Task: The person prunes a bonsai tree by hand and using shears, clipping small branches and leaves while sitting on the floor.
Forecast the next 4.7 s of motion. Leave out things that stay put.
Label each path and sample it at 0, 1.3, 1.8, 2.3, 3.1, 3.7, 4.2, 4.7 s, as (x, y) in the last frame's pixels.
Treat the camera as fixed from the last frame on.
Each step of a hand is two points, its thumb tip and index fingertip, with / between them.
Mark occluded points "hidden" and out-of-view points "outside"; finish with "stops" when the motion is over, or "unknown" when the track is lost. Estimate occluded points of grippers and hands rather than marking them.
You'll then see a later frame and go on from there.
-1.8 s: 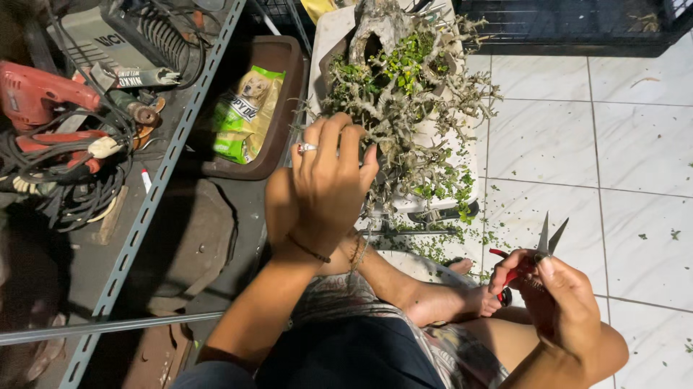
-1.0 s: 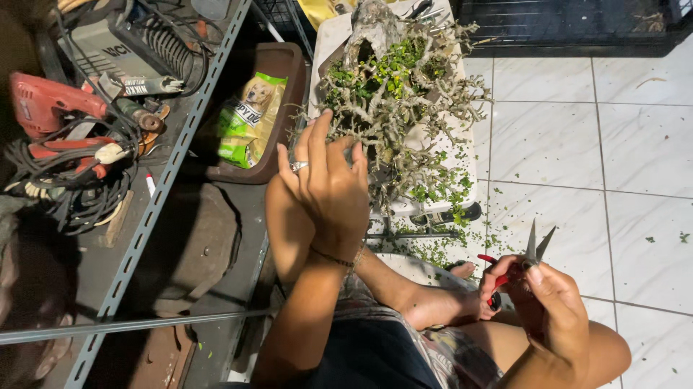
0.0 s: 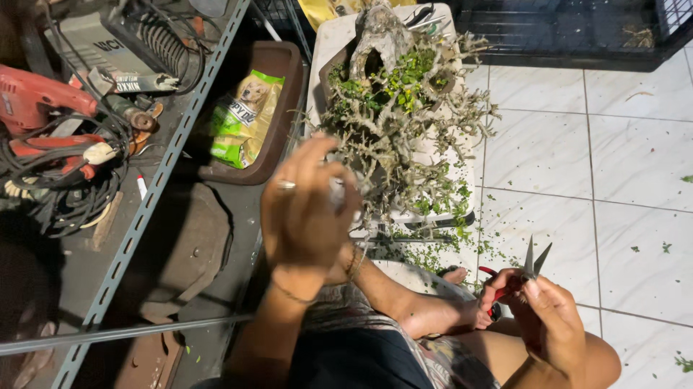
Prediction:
red-handled pruning shears: (522, 278) (483, 266) (495, 272) (495, 270) (500, 274) (509, 273) (539, 271) (485, 283)
left hand: (352, 168)/(341, 174) (345, 153)/(345, 153) (340, 157)/(342, 152) (305, 211)/(316, 206) (398, 176)/(405, 175) (394, 173)/(388, 162) (430, 263)/(440, 260) (465, 245)/(455, 228)
right hand: (529, 284)/(495, 288) (484, 270)/(461, 278) (495, 274)/(471, 281) (494, 271)/(471, 281) (497, 275)/(475, 288) (505, 275)/(479, 275) (520, 264)/(516, 266) (478, 284)/(489, 271)

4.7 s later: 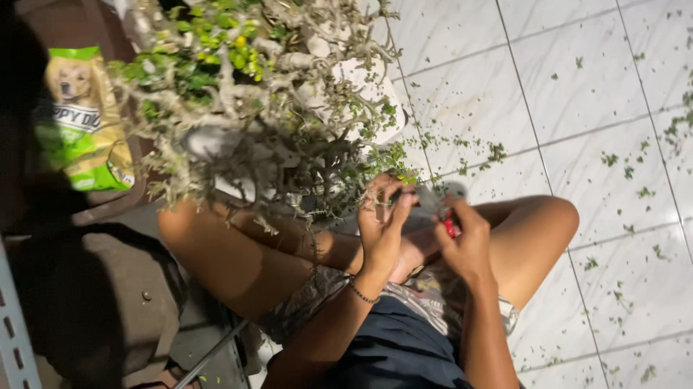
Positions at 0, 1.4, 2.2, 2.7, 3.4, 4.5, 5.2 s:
red-handled pruning shears: (444, 217) (426, 206) (425, 200) (429, 200) (440, 217) (433, 206) (431, 202)
left hand: (411, 196)/(392, 178) (403, 181)/(397, 175) (402, 182)/(395, 176) (401, 181)/(390, 169) (397, 178)/(394, 173) stops
right hand: (437, 221)/(444, 203) (414, 206)/(421, 208) (419, 200)/(426, 189) (415, 197)/(424, 200) (426, 225)/(427, 247) (414, 209)/(421, 230) (413, 209)/(423, 226)

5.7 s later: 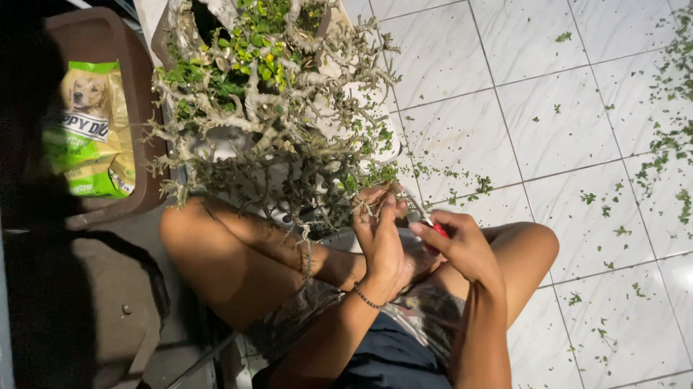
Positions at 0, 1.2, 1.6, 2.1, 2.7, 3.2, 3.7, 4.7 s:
red-handled pruning shears: (429, 221) (419, 227) (437, 223) (463, 216) (453, 204) (423, 221) (411, 209) (413, 217)
left hand: (395, 195)/(386, 186) (389, 199)/(386, 192) (382, 194)/(380, 184) (397, 188)/(402, 192) (411, 210)/(408, 208) (405, 225)/(407, 212) (409, 229)/(404, 198) (413, 233)/(409, 203)
right hand: (414, 233)/(422, 243) (409, 233)/(417, 242) (423, 231)/(429, 239) (446, 220)/(449, 233) (438, 207)/(441, 207) (416, 223)/(413, 216) (410, 216)/(423, 223) (405, 222)/(402, 236)

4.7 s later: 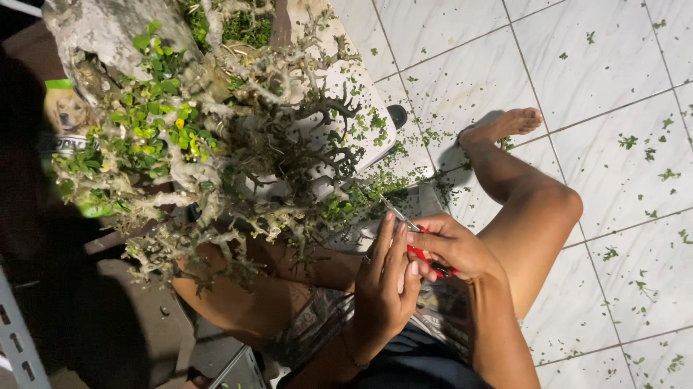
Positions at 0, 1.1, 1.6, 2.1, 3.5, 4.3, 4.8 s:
red-handled pruning shears: (413, 231) (431, 224) (415, 221) (422, 220) (417, 213) (435, 216) (416, 254)
left hand: (411, 263)/(403, 227) (412, 270)/(408, 229) (407, 268)/(402, 225) (411, 269)/(406, 226) (419, 265)/(411, 216) (407, 269)/(409, 237) (360, 268)/(364, 248)
right hand: (404, 238)/(403, 253) (428, 232)/(430, 220) (410, 229)/(416, 214) (418, 229)/(428, 211) (411, 219)/(420, 204) (425, 220)/(425, 221) (410, 254)/(403, 285)

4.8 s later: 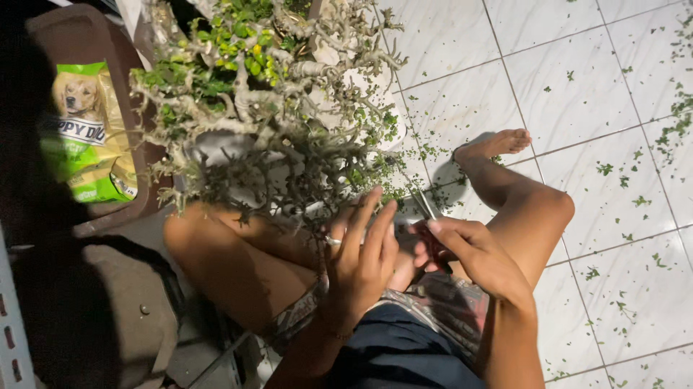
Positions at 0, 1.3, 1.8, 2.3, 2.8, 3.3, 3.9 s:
red-handled pruning shears: (434, 223) (409, 210) (403, 204) stops
left hand: (388, 221)/(394, 201) (389, 223)/(400, 189) (389, 220)/(398, 184) (388, 217)/(397, 185) (387, 215)/(396, 181) (384, 214)/(397, 183) (377, 205)/(376, 173)
right hand: (429, 222)/(419, 254) (406, 209)/(400, 245) (404, 205)/(396, 240) (399, 204)/(403, 242) (395, 197)/(401, 238) (400, 201)/(396, 239) (403, 200)/(403, 236)

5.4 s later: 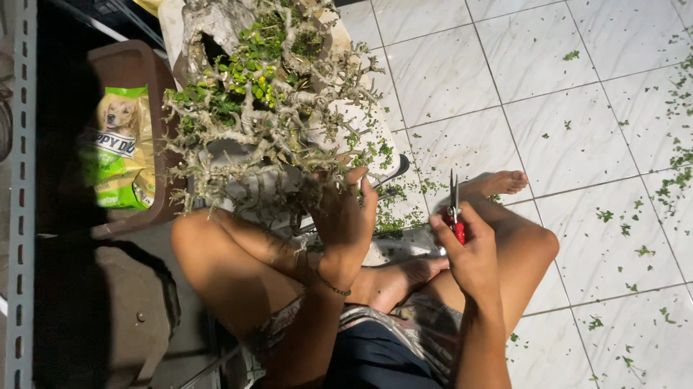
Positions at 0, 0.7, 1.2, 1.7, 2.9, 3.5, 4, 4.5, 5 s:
red-handled pruning shears: (455, 215) (460, 215) (447, 215) (402, 185) (453, 211) (452, 213) (440, 217) (436, 218) (414, 237)
left hand: (366, 183)/(362, 172) (362, 188)/(352, 187) (365, 201)/(359, 193) (351, 197)/(340, 186) (365, 198)/(350, 189) (371, 206)/(368, 203) (378, 200)/(356, 198) (361, 198)/(355, 196) (367, 223)/(365, 227)
right hand: (435, 220)/(438, 221) (440, 218)/(442, 228) (416, 219)/(424, 216) (376, 195)/(385, 187) (427, 207)/(440, 207) (427, 208)/(437, 209) (417, 215)/(422, 214) (416, 218)/(421, 216) (402, 244)/(410, 240)

